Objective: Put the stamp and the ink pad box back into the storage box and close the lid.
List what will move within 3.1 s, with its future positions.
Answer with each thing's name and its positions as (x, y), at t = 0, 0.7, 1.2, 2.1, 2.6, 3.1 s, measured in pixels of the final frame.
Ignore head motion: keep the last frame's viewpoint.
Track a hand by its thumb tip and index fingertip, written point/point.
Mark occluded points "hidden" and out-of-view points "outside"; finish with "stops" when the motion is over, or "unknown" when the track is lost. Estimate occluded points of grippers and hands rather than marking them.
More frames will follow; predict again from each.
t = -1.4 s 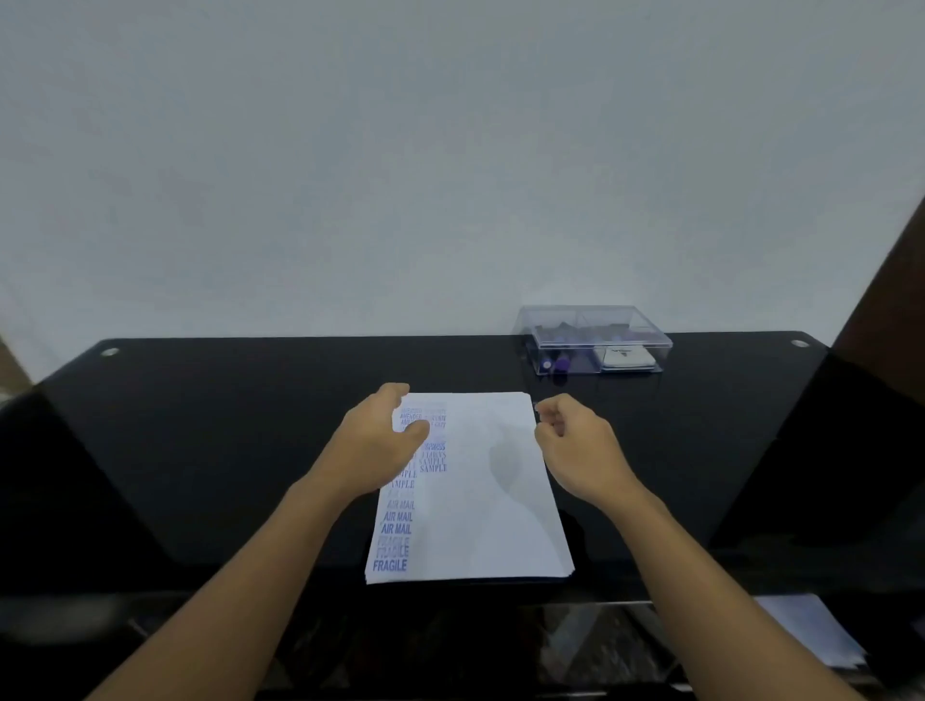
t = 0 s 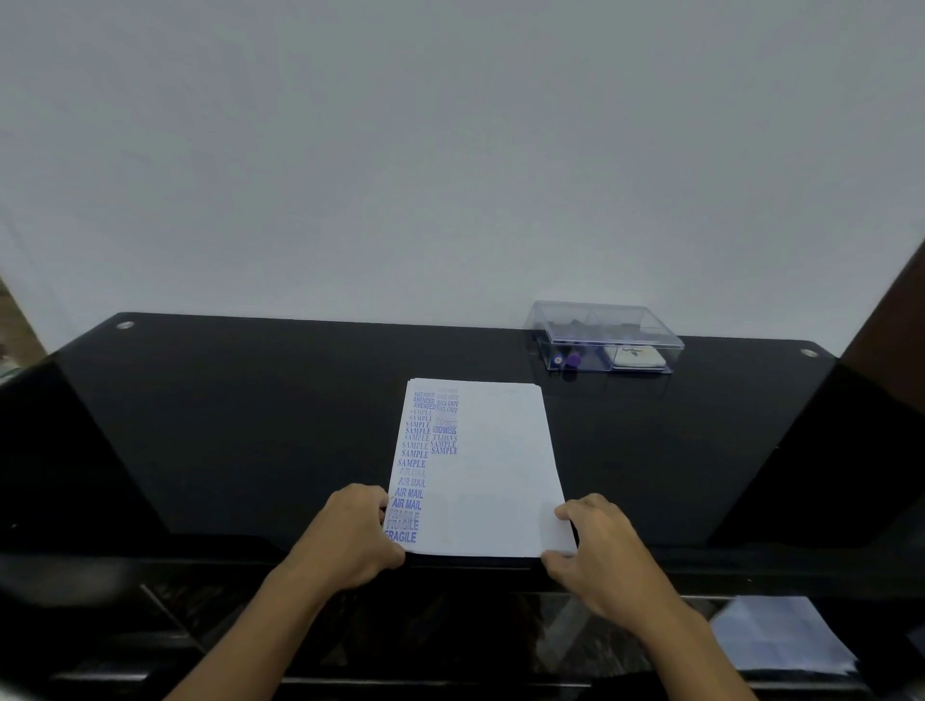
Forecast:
stack of white paper with blue stamp marks: (478, 461) (478, 403) (483, 370) stops
left hand: (399, 548)/(396, 524) (424, 468)/(411, 458) (435, 422)/(421, 417) (440, 421)/(431, 413) (441, 416)/(431, 419) (444, 410)/(426, 374)
right hand: (544, 541)/(554, 496) (540, 464)/(548, 448) (534, 421)/(545, 407) (533, 414)/(544, 403) (536, 414)/(543, 395) (532, 415)/(543, 387)

